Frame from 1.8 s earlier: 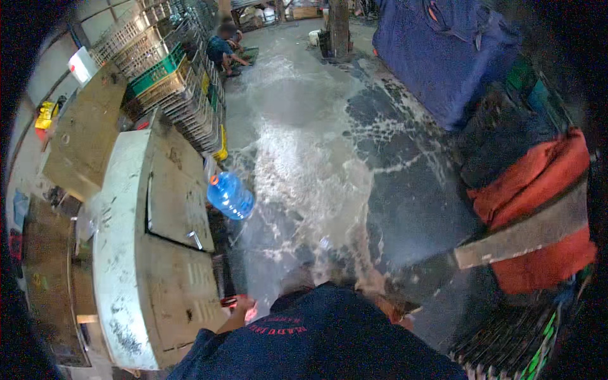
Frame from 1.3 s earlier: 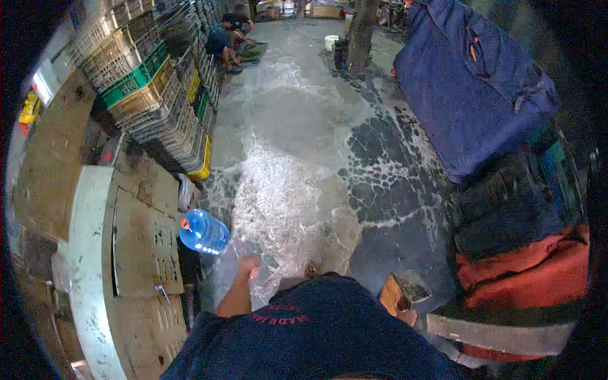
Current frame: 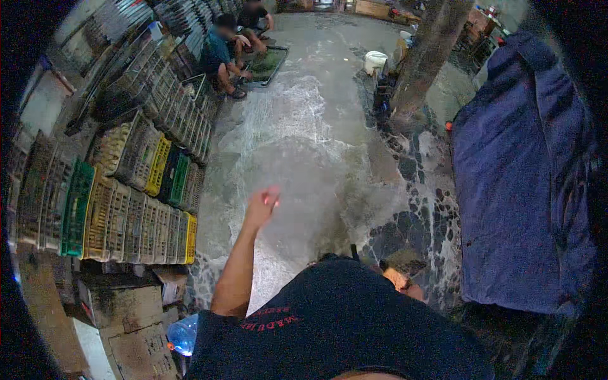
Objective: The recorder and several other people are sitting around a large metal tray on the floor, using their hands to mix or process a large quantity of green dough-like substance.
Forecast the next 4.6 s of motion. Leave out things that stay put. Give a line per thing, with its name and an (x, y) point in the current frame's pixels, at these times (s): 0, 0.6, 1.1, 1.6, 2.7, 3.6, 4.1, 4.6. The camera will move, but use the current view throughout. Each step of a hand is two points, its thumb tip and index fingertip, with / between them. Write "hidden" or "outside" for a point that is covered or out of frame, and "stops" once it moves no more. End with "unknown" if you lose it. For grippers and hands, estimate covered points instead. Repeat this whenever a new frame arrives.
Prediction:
small wooden stool: (401, 270) (380, 174) (341, 55) (313, 14) (279, 30) (300, 21) (321, 10) (329, 7)
left hand: (273, 198)/(269, 196) (261, 208)/(260, 207) (299, 66)/(296, 66) (300, 14)/(296, 19) (271, 26)/(268, 33) (296, 20)/(303, 24) (324, 8)/(331, 9) (331, 5)/(336, 6)
right hand: (399, 291)/(406, 289) (391, 179)/(394, 182) (356, 63)/(359, 62) (335, 17)/(335, 13) outside (292, 15)/(293, 16) (263, 18)/(262, 19) (274, 14)/(273, 16)

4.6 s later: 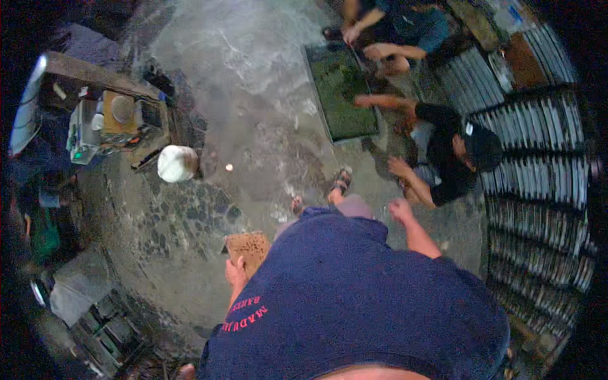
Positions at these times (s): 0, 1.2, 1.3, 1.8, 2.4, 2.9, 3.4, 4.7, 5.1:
small wooden stool: (247, 253) (285, 278) (283, 276) (262, 250) (259, 247) (283, 241) (296, 235) hidden hidden
left hand: (242, 259)/(233, 262) (279, 287)/(271, 270) (281, 285)/(273, 269) (259, 258)/(252, 245) (251, 248)/(243, 237) (288, 238)/(287, 227) (308, 189)/(303, 189) (264, 237)/(268, 242) (274, 207)/(281, 213)
right hand: (389, 205)/(392, 204) (370, 142)/(369, 136) (366, 147)/(365, 143) (385, 167)/(385, 164) (324, 104)/(324, 102) (287, 71)/(282, 67) (250, 89)/(245, 89) (251, 79)/(247, 77) (272, 78)/(267, 75)

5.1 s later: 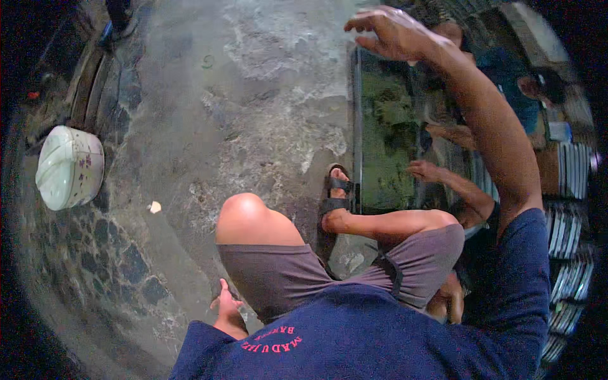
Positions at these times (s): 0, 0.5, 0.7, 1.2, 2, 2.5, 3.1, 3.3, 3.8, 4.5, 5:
lump of green dough: hidden hidden hidden hidden hidden (401, 190) (427, 190) (421, 193) (409, 198) (431, 200) (429, 201)
left hand: (226, 279)/(232, 284) (221, 276)/(230, 275) (211, 277)/(215, 274) (103, 195)/(108, 183) (193, 145)/(190, 138) (177, 159)/(176, 154) (193, 167)/(191, 169) (205, 160)/(204, 158) (207, 134)/(206, 131) (191, 142)/(189, 139) (194, 142)/(191, 137)
right hand: (367, 48)/(358, 36) (481, 189)/(483, 178) (453, 223)/(455, 216) (391, 205)/(396, 201) (355, 192)/(357, 196) (407, 181)/(402, 185) (438, 184)/(432, 182) (421, 183)/(416, 181) (417, 188)/(411, 186) (441, 188)/(435, 192) (439, 194)/(432, 193)

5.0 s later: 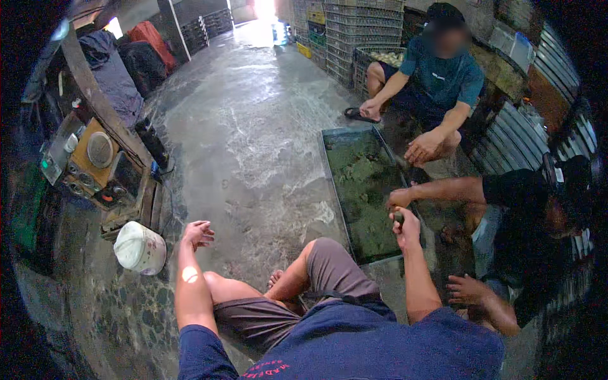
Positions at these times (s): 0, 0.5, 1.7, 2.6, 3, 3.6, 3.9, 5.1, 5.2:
lump of green dough: (398, 218) (394, 221) (387, 215) (374, 214) (370, 215) (364, 218) (366, 226) (369, 244) hidden
left hand: (208, 223)/(209, 223) (209, 222)/(210, 222) (208, 223)/(209, 223) (207, 225)/(208, 225) (205, 227)/(207, 227) (203, 227)/(205, 229) (202, 228)/(204, 230) (195, 222)/(197, 223) (195, 225)/(196, 226)
right hand: (403, 207)/(397, 210) (391, 215)/(395, 215) (389, 206)/(384, 207) (388, 198)/(379, 211) (373, 204)/(372, 225) (368, 201)/(363, 212) (370, 206)/(365, 220) (373, 234)/(368, 240) (369, 232)/(366, 240)

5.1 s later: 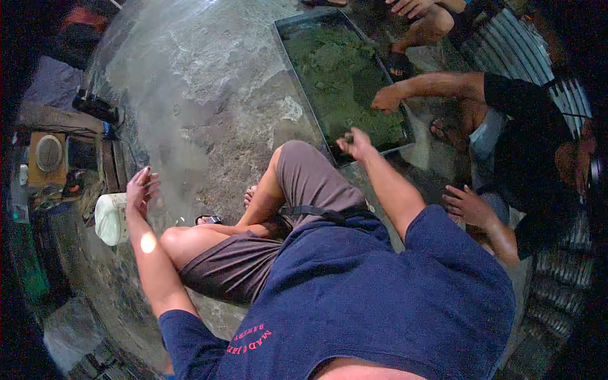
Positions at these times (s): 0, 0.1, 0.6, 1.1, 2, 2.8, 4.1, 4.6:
lump of green dough: hidden hidden hidden (356, 143) (368, 144) (365, 129) (380, 126) (377, 115)
left hand: (146, 170)/(150, 168) (146, 174)/(150, 172) (165, 177)/(168, 178) (159, 183)/(163, 183) (158, 157)/(159, 159) (167, 173)/(169, 173) stops
right hand: (352, 127)/(346, 134) (347, 125)/(345, 134) (339, 140)/(360, 137) (348, 134)/(350, 130) (361, 131)/(360, 133) (369, 114)/(363, 119) (389, 104)/(383, 116) (382, 100)/(378, 109)

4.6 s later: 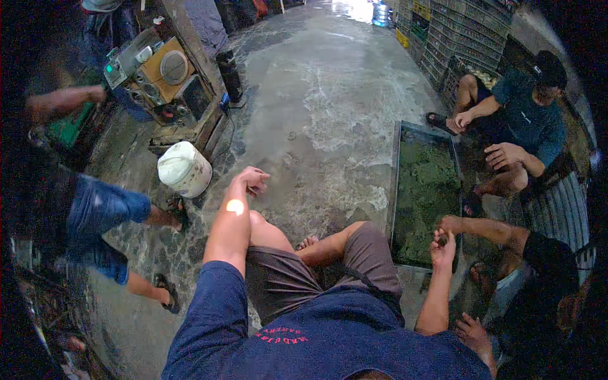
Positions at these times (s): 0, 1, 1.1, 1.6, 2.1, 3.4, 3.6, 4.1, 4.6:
lump of green dough: (442, 238) (433, 230) (438, 234) (426, 236) (420, 243) hidden hidden hidden hidden
left hand: (270, 178)/(268, 178) (266, 178)/(263, 177) (266, 179)/(264, 180) (264, 176)/(263, 177) (261, 175)/(261, 177) (259, 180)/(259, 182) (256, 181)/(256, 184) stops
right hand: (451, 229)/(445, 234) (444, 221)/(438, 225) (443, 224)/(435, 226) (433, 227)/(426, 229) (430, 234)/(423, 243) (402, 250)/(405, 235) (400, 257)/(401, 236) (400, 254)/(397, 236) (400, 252)/(401, 240)

